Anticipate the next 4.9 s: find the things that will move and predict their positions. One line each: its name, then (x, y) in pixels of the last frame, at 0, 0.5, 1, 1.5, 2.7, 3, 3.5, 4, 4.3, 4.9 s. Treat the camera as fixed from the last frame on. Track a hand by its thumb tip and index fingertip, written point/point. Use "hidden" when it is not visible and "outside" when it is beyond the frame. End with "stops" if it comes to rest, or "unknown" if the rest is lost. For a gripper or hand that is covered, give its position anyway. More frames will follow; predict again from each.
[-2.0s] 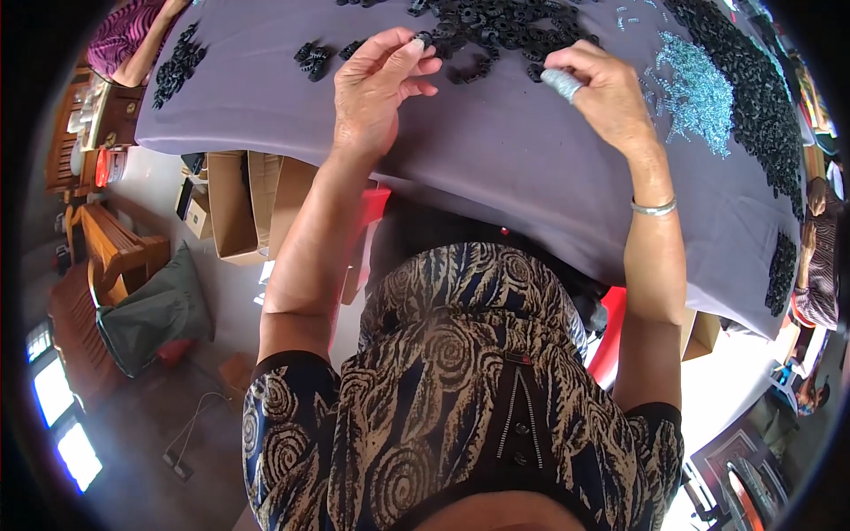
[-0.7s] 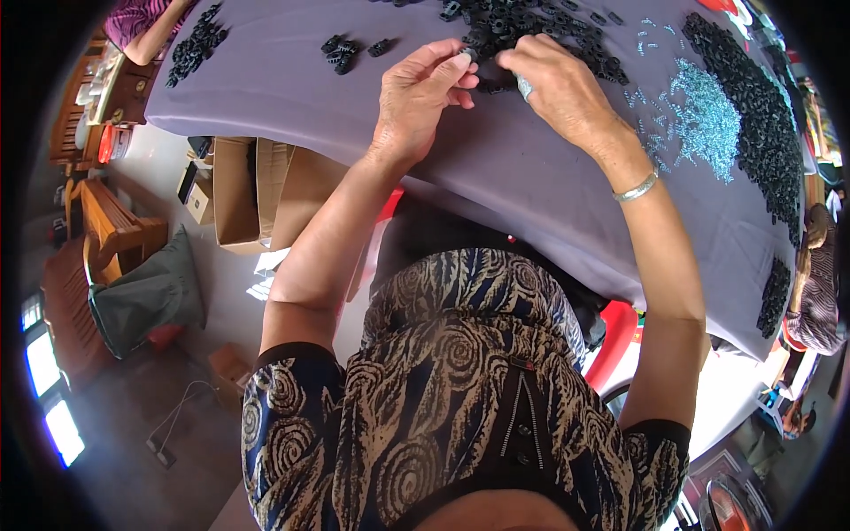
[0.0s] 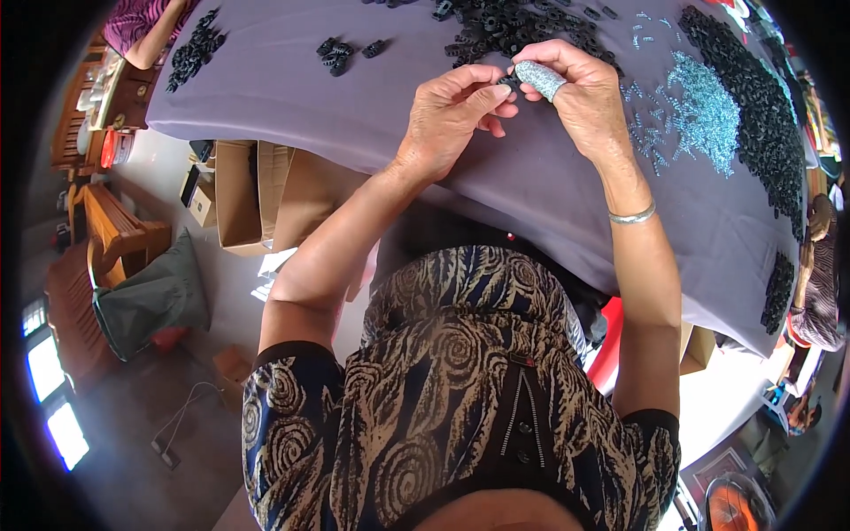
left hand: (500, 88)/(506, 79) (504, 92)/(509, 83) (503, 85)/(508, 74) (510, 84)/(514, 70) (454, 55)/(446, 39) (377, 47)/(369, 36) (420, 51)/(415, 38) (432, 44)/(431, 29) (467, 38)/(465, 18) (514, 74)/(517, 53)
right hand: (525, 70)/(517, 60) (519, 78)/(513, 65) (519, 76)/(513, 62) (565, 42)/(539, 57) (570, 52)/(565, 88) (606, 46)/(610, 72) (575, 55)/(573, 69) (572, 59)/(563, 43) (575, 58)/(567, 41) (549, 65)/(539, 53)

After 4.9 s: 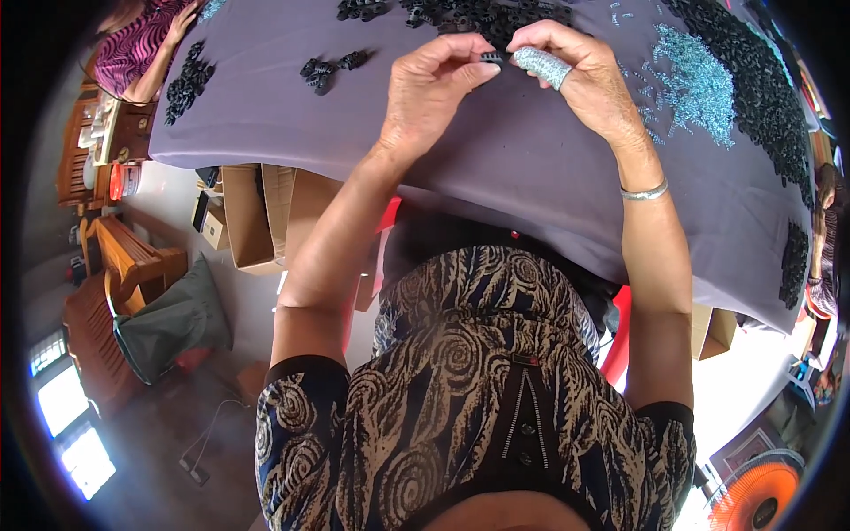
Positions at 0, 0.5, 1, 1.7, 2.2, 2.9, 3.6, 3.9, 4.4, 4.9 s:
small black plastic clip piece: (491, 58) (491, 64) (494, 66) (482, 63) (417, 43) (454, 57) (469, 70) (487, 76) (517, 102) (521, 107)
left hand: (490, 70)/(490, 49) (494, 76)/(488, 50) (498, 83)/(493, 54) (485, 78)/(480, 53) (417, 46)/(420, 31) (451, 64)/(460, 48) (466, 78)/(473, 63) (481, 82)/(487, 67) (516, 110)/(522, 95) (517, 115)/(523, 100)
right hand: (524, 57)/(513, 46) (508, 74)/(499, 62) (508, 71)/(503, 62) (508, 70)/(507, 59) (506, 83)/(482, 72) (556, 88)/(544, 83) (635, 101)/(631, 96) (626, 100)/(621, 94) (629, 101)/(626, 96) (614, 88)/(614, 84)

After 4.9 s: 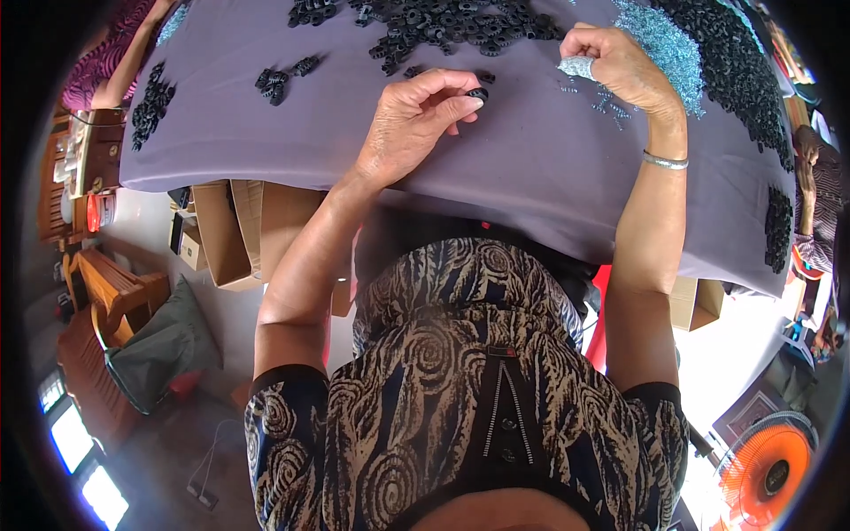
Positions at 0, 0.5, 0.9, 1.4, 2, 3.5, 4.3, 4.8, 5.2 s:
small black plastic clip piece: (478, 94) (483, 89) (475, 84) (460, 74) (440, 62) (469, 77) (463, 78) (464, 70) (468, 71)
tiny silver-blue metal spring: hidden (528, 58) (481, 80) hidden hidden hidden hidden hidden hidden
left hand: (474, 102)/(480, 87) (478, 99)/(483, 85) (471, 94)/(479, 77) (456, 83)/(462, 66) (439, 70)/(444, 54) (467, 86)/(474, 69) stops
right hand: (575, 66)/(576, 62) (541, 57)/(538, 55) (491, 73)/(490, 73) (499, 56)/(488, 54) (510, 78)/(504, 72) (486, 64)/(480, 59) (483, 71)/(475, 59) (484, 56)/(472, 54) (492, 59)/(478, 58)

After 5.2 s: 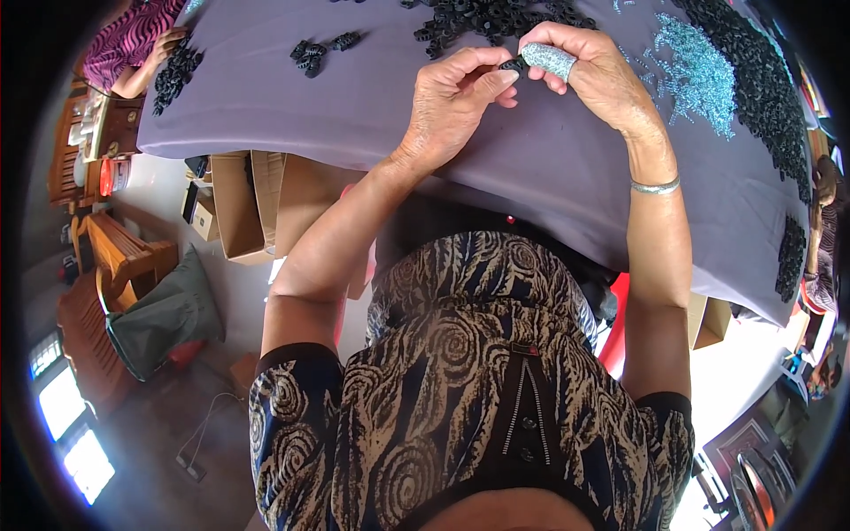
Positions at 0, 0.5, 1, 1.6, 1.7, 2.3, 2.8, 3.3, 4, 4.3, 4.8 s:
left hand: (510, 77)/(514, 62) (513, 82)/(515, 66) (509, 78)/(513, 63) (509, 74)/(515, 61) (508, 76)/(514, 63) (509, 80)/(514, 63) (504, 74)/(506, 60) (504, 72)/(507, 51) (519, 83)/(520, 58) (403, 22)/(395, 8) (337, 47)/(330, 34)
right hand: (538, 56)/(523, 54) (541, 66)/(529, 59) (548, 73)/(522, 57) (548, 63)/(522, 55) (542, 62)/(526, 61) (540, 65)/(531, 57) (537, 64)/(525, 55) (537, 26)/(529, 63) (533, 57)/(536, 85) (549, 35)/(538, 48) (578, 30)/(566, 27)

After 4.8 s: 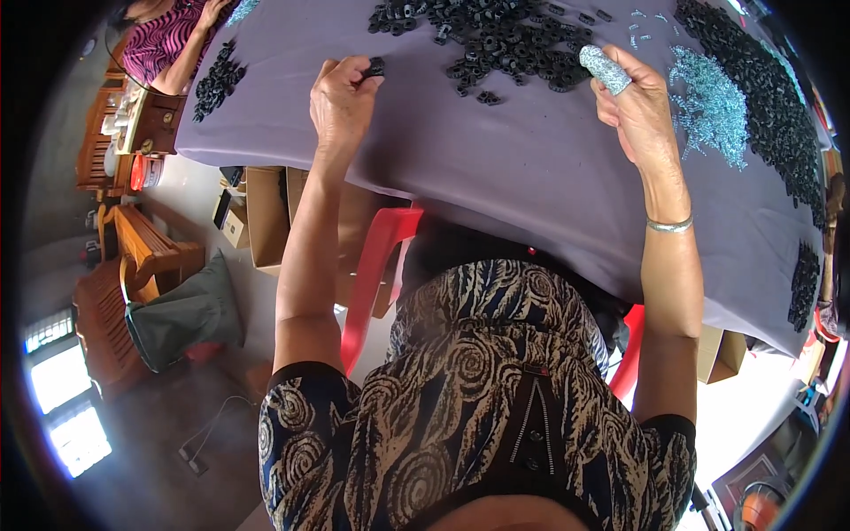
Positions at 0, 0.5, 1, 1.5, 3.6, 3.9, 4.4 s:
small black plastic clip piece: hidden hidden hidden (540, 78) (559, 110) (553, 101) (461, 44)
left hand: (374, 77)/(368, 63) (452, 84)/(459, 59) (514, 89)/(525, 69) (538, 91)/(547, 66) (562, 120)/(565, 107) (551, 108)/(555, 94) (452, 44)/(457, 35)
right hand: (595, 67)/(583, 65) (582, 66)/(583, 81) (573, 66)/(592, 90) (585, 97)/(558, 76) (576, 106)/(570, 91) (580, 114)/(566, 90) (573, 110)/(557, 93)

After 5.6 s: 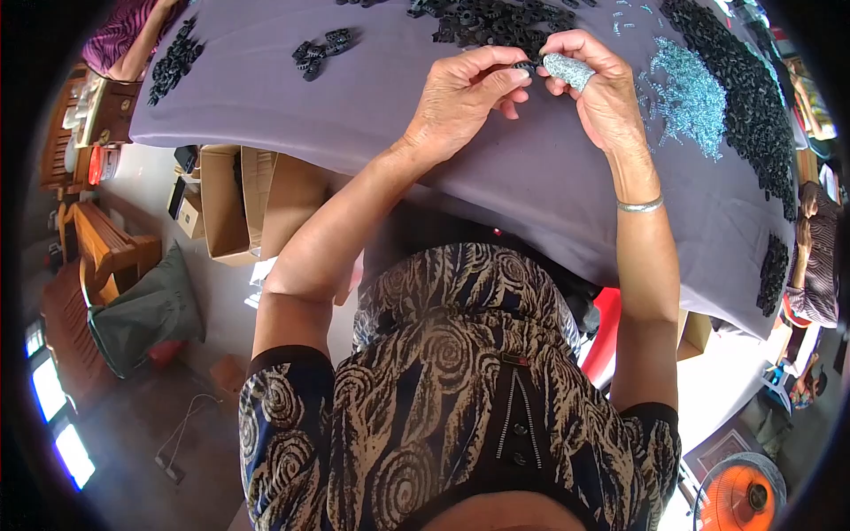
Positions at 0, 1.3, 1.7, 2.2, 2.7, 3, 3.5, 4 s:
small black plastic clip piece: (523, 66) (525, 79) (525, 72) (536, 70) (454, 52) (411, 47) (352, 46) (352, 48)
left hand: (519, 74)/(526, 60) (525, 85)/(532, 74) (522, 79)/(529, 67) (525, 83)/(530, 65) (553, 104)/(559, 75) (502, 51)/(501, 36) (357, 54)/(351, 39) (425, 57)/(429, 37)
right hand: (551, 61)/(544, 49) (537, 76)/(536, 73) (538, 68)/(531, 64) (562, 45)/(548, 89) (562, 71)/(559, 98) (571, 55)/(567, 86) (546, 59)/(543, 54) (518, 94)/(505, 83)

